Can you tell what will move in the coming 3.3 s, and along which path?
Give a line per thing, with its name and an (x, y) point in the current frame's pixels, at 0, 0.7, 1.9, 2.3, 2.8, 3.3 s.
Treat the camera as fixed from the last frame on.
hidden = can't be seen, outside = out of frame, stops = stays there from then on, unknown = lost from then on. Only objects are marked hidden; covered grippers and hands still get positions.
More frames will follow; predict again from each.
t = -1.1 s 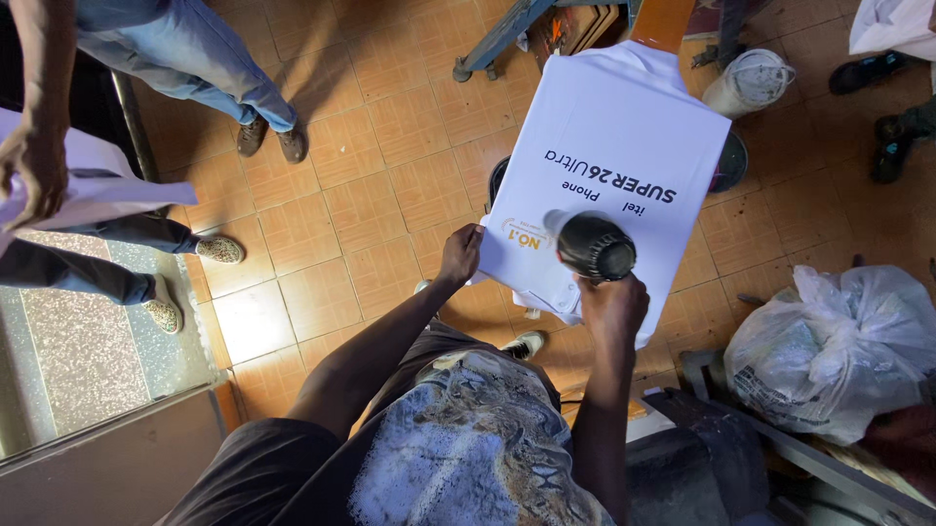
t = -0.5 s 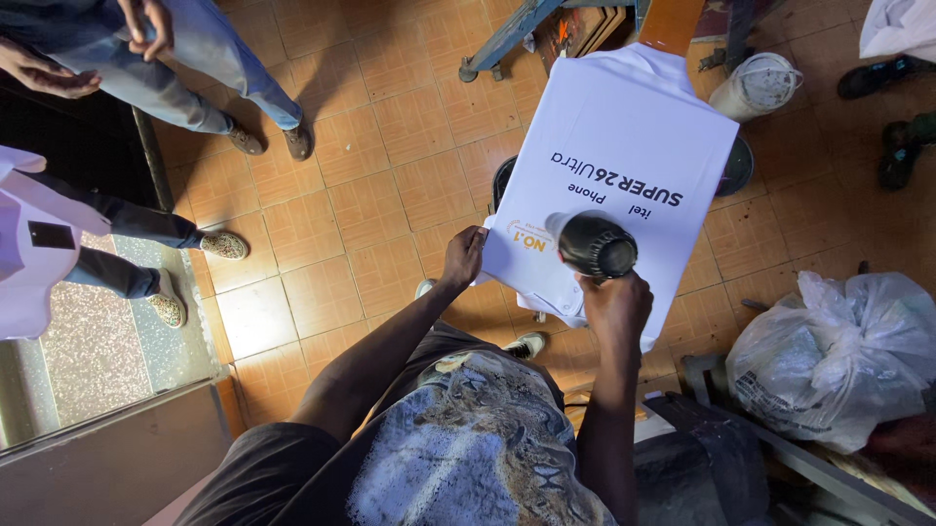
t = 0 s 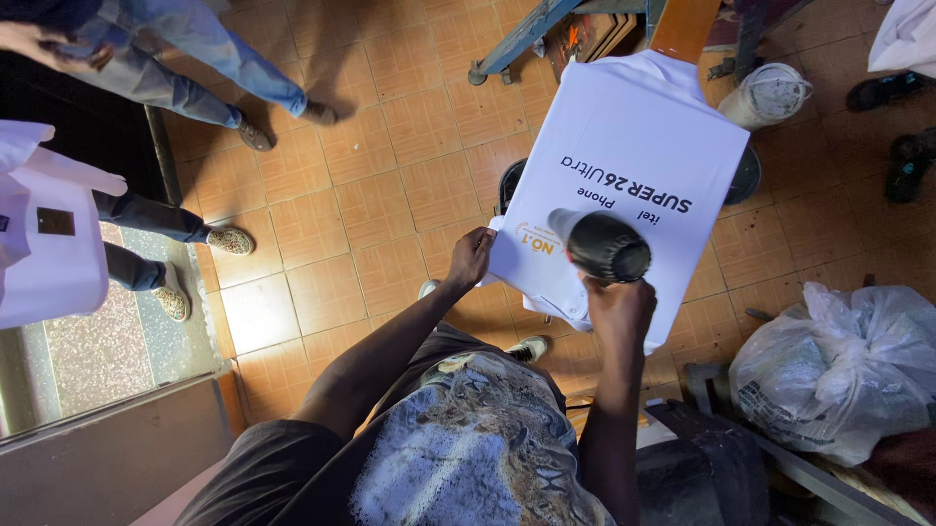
black hair dryer: (604, 245) (613, 257) (615, 256) (613, 259) (611, 262) (626, 259)

